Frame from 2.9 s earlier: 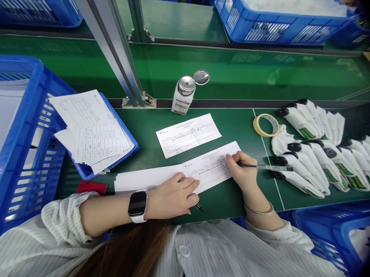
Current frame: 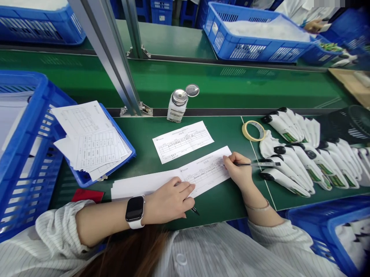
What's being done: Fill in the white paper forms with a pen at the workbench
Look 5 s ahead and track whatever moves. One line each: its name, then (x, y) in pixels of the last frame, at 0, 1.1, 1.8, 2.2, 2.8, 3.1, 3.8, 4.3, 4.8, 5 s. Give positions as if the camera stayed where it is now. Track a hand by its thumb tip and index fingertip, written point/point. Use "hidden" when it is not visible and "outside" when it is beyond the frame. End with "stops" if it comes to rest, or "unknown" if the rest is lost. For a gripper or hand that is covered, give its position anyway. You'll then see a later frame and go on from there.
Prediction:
clear ballpoint pen with black grip: (252, 164) (252, 166) (245, 202) (234, 199) (233, 196) (230, 195) (230, 196) (230, 196) (234, 191) (233, 196)
dark pen with silver tip: (195, 211) (196, 211) (194, 218) (194, 227) (194, 223) stops
left hand: (187, 215)/(188, 201) (188, 215)/(188, 201) (189, 210)/(188, 207) (187, 224)/(188, 215) (186, 223)/(187, 213) stops
right hand: (224, 157)/(233, 167) (225, 159)/(235, 167) (218, 178)/(220, 180) (201, 183)/(209, 192) (198, 183)/(208, 191) (198, 182)/(209, 192) stops

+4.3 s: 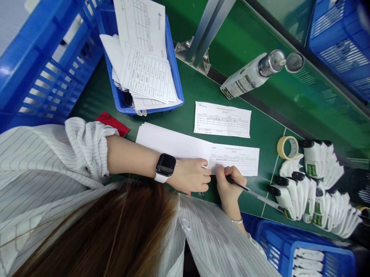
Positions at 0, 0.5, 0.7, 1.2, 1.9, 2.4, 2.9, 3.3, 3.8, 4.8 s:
clear ballpoint pen with black grip: (250, 192) (257, 189) (253, 192) (253, 192) (253, 192) (255, 191) (251, 190) (269, 183) (260, 193) (256, 192)
left hand: (192, 191)/(199, 186) (192, 191)/(199, 185) (192, 191)/(200, 184) (192, 191)/(199, 184) (195, 190)/(199, 185) (191, 191)/(200, 185) (191, 191)/(199, 185) (191, 192)/(199, 185) (201, 188)/(199, 184) (202, 188)/(198, 184)
right hand: (220, 167)/(225, 180) (222, 167)/(228, 181) (222, 167)/(227, 180) (221, 167)/(226, 179) (220, 166)/(225, 179) (222, 166)/(228, 179) (220, 166)/(226, 179) (264, 170)/(243, 175) (228, 167)/(233, 181) (226, 167)/(231, 182)

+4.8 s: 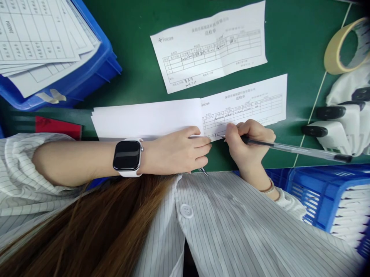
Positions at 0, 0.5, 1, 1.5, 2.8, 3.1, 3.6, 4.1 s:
clear ballpoint pen with black grip: (282, 147) (283, 147) (286, 148) (284, 148) (287, 148) (287, 148) (273, 153) (283, 143)
left hand: (199, 163)/(196, 158) (199, 162)/(196, 158) (198, 162)/(196, 158) (198, 162)/(196, 157) (198, 162)/(197, 158) (198, 162)/(196, 159) (192, 170)/(198, 158) (190, 173)/(197, 161)
right hand: (229, 125)/(240, 143) (229, 125)/(240, 142) (232, 123)/(243, 141) (230, 125)/(241, 142) (231, 124)/(242, 143) (232, 124)/(243, 144) (250, 124)/(245, 125) (274, 124)/(296, 111)

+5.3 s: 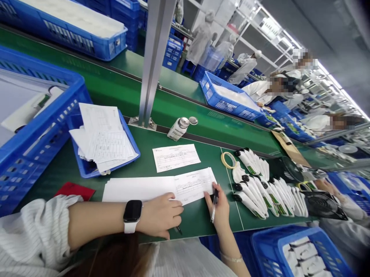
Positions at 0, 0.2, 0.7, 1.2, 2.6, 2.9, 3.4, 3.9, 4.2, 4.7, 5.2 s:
clear ballpoint pen with black grip: (214, 205) (214, 205) (210, 204) hidden (222, 179) (219, 191) (208, 193) (210, 193) (211, 191) (209, 189) (211, 185)
dark pen with silver tip: (178, 229) (178, 229) (178, 230) (191, 243) (182, 220) stops
left hand: (170, 240)/(173, 221) (170, 240)/(173, 221) (169, 239)/(173, 222) (190, 242)/(186, 229) (176, 211)/(174, 211) stops

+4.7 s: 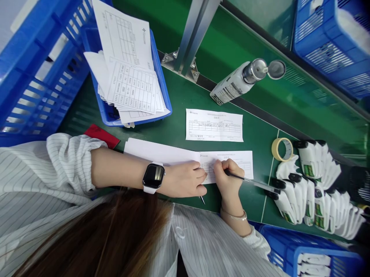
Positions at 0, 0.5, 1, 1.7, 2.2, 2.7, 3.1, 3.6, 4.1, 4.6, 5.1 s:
clear ballpoint pen with black grip: (249, 180) (255, 177) (252, 179) (249, 178) (249, 180) (255, 180) (253, 180) (250, 180) (257, 187) (253, 180) (254, 181)

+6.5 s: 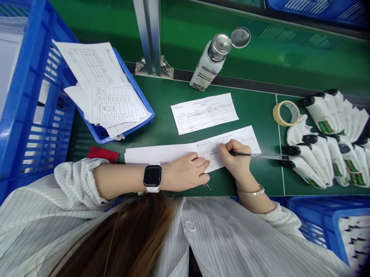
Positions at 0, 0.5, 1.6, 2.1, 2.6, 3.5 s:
clear ballpoint pen with black grip: (254, 155) (255, 155) (257, 153) (258, 153) (259, 154) (264, 152)

